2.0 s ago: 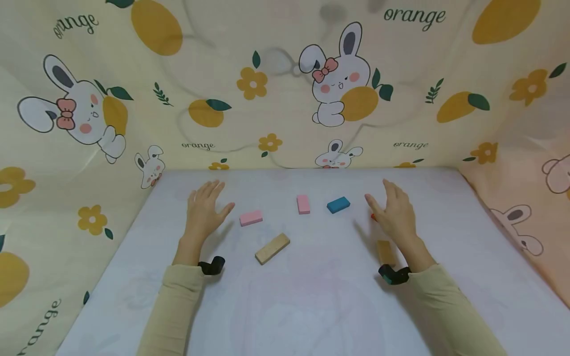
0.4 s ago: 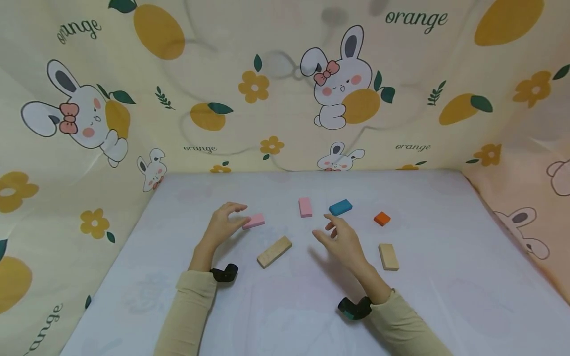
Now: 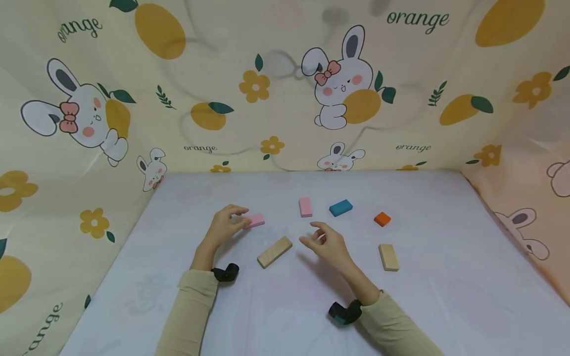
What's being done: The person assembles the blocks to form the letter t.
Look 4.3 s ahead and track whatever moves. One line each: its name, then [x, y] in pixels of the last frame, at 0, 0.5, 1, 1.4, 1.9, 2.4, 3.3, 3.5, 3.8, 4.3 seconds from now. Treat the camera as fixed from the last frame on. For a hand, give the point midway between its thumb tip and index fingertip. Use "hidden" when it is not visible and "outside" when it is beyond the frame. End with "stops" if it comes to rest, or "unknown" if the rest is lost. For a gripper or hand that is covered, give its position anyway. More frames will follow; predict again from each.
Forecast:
long natural wooden block: [274, 251] [274, 251] [274, 251] [274, 251] [274, 251] [276, 249] [279, 250] [279, 250] [282, 253] [288, 254]
right hand: [313, 231] [299, 241] [291, 245] [287, 249] [284, 251] [286, 249] [289, 250] [290, 251] [293, 253] [299, 253]

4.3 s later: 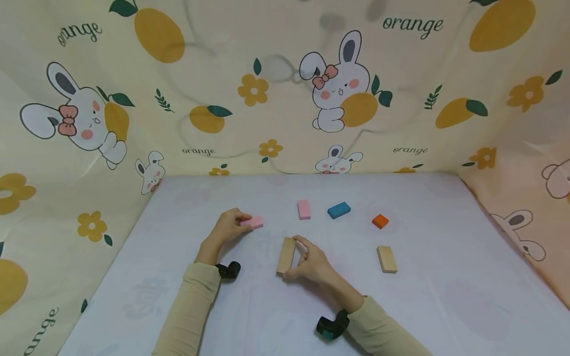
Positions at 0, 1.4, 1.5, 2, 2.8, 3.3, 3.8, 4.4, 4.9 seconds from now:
long natural wooden block: [286, 256] [303, 258] [304, 258] [308, 258] stops
right hand: [297, 255] [315, 257] [316, 257] [319, 257] [322, 253] [321, 258] stops

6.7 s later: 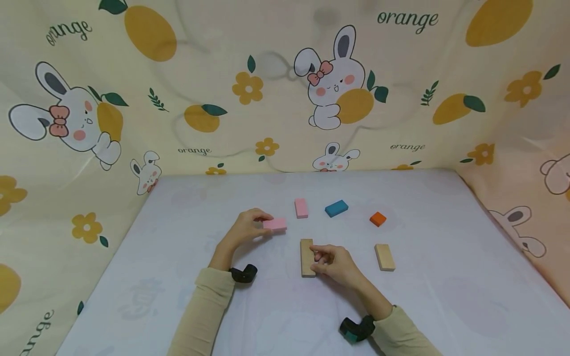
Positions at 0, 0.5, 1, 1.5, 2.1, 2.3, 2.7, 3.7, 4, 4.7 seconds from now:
pink block: [274, 225] [279, 227] [284, 229] [288, 230] [292, 231] stops
left hand: [281, 226] [286, 227] [291, 229] [294, 231] [298, 231] [298, 231] [300, 233] [301, 234] [299, 233] [310, 254]

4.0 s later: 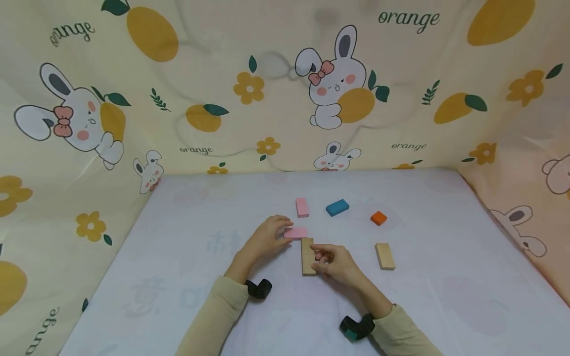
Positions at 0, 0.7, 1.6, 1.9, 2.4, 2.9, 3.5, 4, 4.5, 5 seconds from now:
left hand: [300, 232] [311, 253] [315, 254] stops
right hand: [319, 256] [321, 255] [342, 234] [346, 226] [348, 214] [347, 206] [348, 205] [348, 208] stops

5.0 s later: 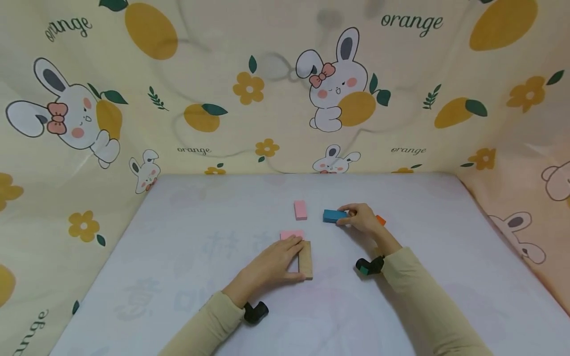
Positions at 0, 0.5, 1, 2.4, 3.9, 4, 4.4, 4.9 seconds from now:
blue block: [336, 217] [334, 220] [332, 224] [323, 229] [321, 232] stops
right hand: [346, 216] [344, 220] [343, 223] [335, 228] [331, 232] stops

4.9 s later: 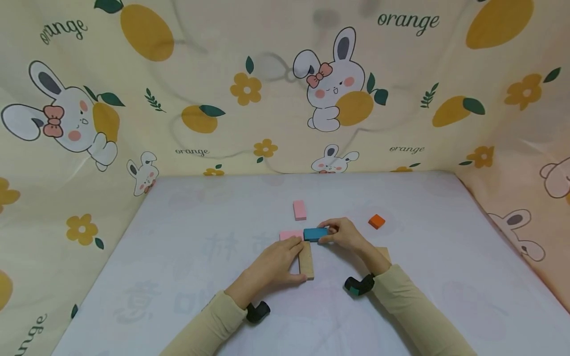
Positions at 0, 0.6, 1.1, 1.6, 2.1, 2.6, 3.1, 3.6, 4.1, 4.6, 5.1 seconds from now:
right hand: [327, 234] [325, 237] [324, 238] [324, 236] [323, 231] [322, 224] [320, 217] [318, 211] [316, 208] [313, 208] [309, 208]

